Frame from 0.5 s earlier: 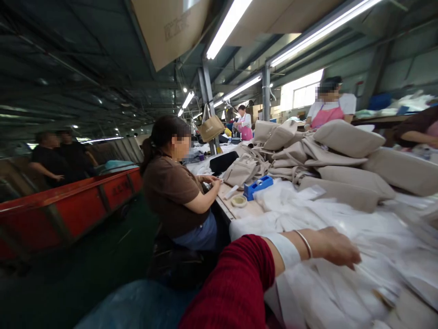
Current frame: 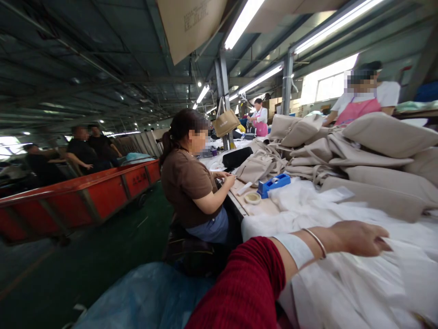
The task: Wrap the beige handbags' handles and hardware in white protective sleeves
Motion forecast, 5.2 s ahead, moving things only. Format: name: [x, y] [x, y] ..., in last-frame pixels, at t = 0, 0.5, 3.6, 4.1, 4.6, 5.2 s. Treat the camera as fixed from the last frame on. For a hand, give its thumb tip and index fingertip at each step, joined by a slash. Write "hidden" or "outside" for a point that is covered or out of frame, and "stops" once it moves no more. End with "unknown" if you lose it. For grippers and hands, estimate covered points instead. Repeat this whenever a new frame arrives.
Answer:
long white translucent sleeve: hidden [424, 259] hidden outside outside outside
left hand: [393, 251]/[395, 255] outside/[413, 251] unknown

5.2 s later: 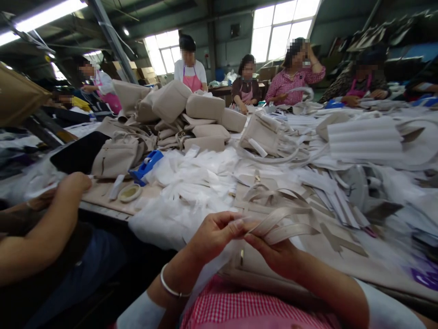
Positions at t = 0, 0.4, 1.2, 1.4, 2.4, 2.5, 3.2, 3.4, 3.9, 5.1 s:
long white translucent sleeve: [216, 262] [222, 259] [222, 259] [222, 260] [221, 263] [221, 262] [227, 258] [223, 257] [219, 263] [221, 266]
left hand: [247, 225]/[252, 221] [235, 223]/[240, 219] [241, 228]/[244, 220] [241, 223]/[245, 221] [249, 232]/[251, 237] [247, 232]/[249, 238] [249, 226]/[252, 233] [234, 213]/[236, 209] [256, 225]/[257, 214] [257, 230]/[252, 237]
right hand: [248, 237]/[237, 229] [244, 244]/[234, 240] [247, 241]/[238, 244] [247, 239]/[238, 242] [249, 217]/[249, 225] [259, 199]/[260, 211] [247, 218]/[256, 228] [253, 219]/[260, 226] [256, 221]/[259, 231] [263, 223]/[260, 226]

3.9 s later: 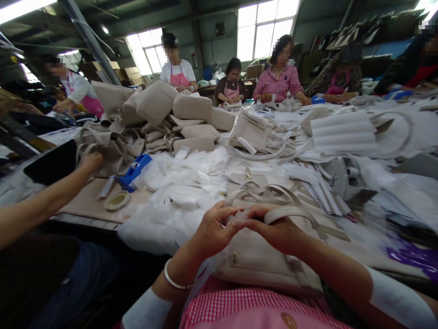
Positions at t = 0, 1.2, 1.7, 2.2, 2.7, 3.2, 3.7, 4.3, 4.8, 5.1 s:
beige handbag with long straps: [265, 251] [263, 253] [263, 250] [265, 253] [263, 255] [263, 252] [263, 254] [260, 257] [260, 253] [257, 256]
long white translucent sleeve: [209, 265] [210, 268] [210, 268] [214, 272] [213, 276] [215, 270] [212, 276] [208, 255] [205, 257] [179, 283]
left hand: [243, 223]/[245, 212] [245, 228]/[241, 235] [241, 226]/[239, 241] [243, 228]/[245, 240] [236, 222]/[235, 220] [228, 224]/[233, 220] [231, 222]/[233, 221] [214, 228]/[218, 225] [209, 236]/[213, 230] [182, 245]/[182, 245]
right hand: [244, 219]/[247, 228] [249, 221]/[246, 224] [261, 181]/[253, 200] [249, 194]/[243, 201] [249, 192]/[244, 195] [254, 196]/[246, 199] [252, 192]/[244, 196] [245, 196]/[222, 195] [246, 178]/[233, 179] [216, 176]/[205, 179]

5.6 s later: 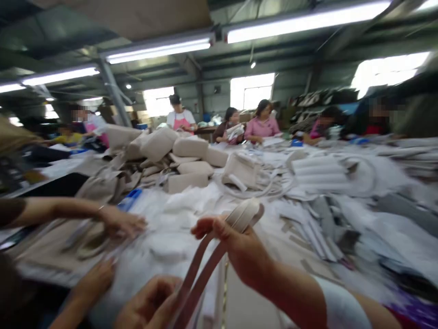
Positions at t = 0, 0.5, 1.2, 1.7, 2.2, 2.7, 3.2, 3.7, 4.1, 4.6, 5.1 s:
beige handbag with long straps: [250, 297] [258, 307] [254, 305] [255, 309] [250, 304] [248, 307] [252, 306] [252, 302] [252, 304] [249, 306] [249, 307]
long white translucent sleeve: [186, 318] [212, 294] [200, 317] [202, 317] [197, 320] [200, 308] [210, 295] [211, 293] [210, 294] [205, 304] [208, 300]
right hand: [216, 215]/[200, 222] [222, 235]/[214, 239] [243, 234]/[230, 237] [245, 235]/[233, 239] [243, 232]/[232, 235] [226, 242]/[214, 240] [243, 221]/[229, 227] [239, 218]/[226, 224] [230, 239]/[218, 246] [228, 243]/[223, 247] [235, 233]/[227, 239]

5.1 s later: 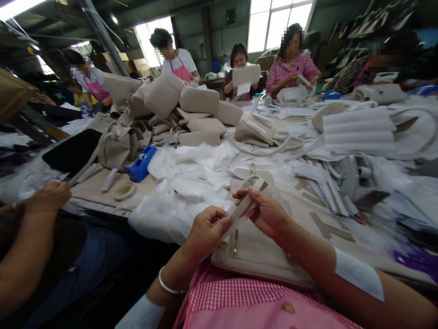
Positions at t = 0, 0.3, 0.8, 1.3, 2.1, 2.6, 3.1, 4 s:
beige handbag with long straps: [260, 245] [261, 245] [261, 243] [250, 247] [253, 240] [258, 241] [262, 237] [269, 240]
long white translucent sleeve: [222, 238] [230, 226] [233, 223] [208, 235] [204, 230] [217, 231] [235, 225] [235, 230]
left hand: [228, 219]/[227, 220] [232, 209]/[234, 215] [238, 207]/[237, 214] [229, 203]/[228, 178] unknown
right hand: [249, 187]/[241, 193] [248, 189]/[236, 196] [246, 184]/[232, 186] [228, 195]/[225, 190] [242, 180]/[240, 179] [233, 205]/[222, 214] [255, 208]/[259, 208] [259, 192]/[265, 204]

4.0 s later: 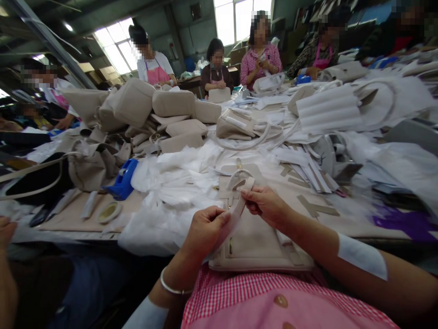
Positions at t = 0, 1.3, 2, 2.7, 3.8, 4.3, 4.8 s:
long white translucent sleeve: [222, 233] [216, 224] [218, 220] [217, 219] [215, 225] [215, 223] [215, 221]
left hand: [230, 214]/[230, 222] [234, 188]/[233, 194] [234, 186]/[234, 192] [230, 187]/[231, 192] [236, 191]/[233, 197] [233, 195]/[240, 192] [232, 193]/[236, 194]
right hand: [240, 190]/[248, 200] [247, 185]/[243, 188] [238, 178]/[236, 178] [235, 181]/[231, 179] [245, 197]/[244, 200] [255, 193]/[254, 197] [257, 189]/[255, 191]

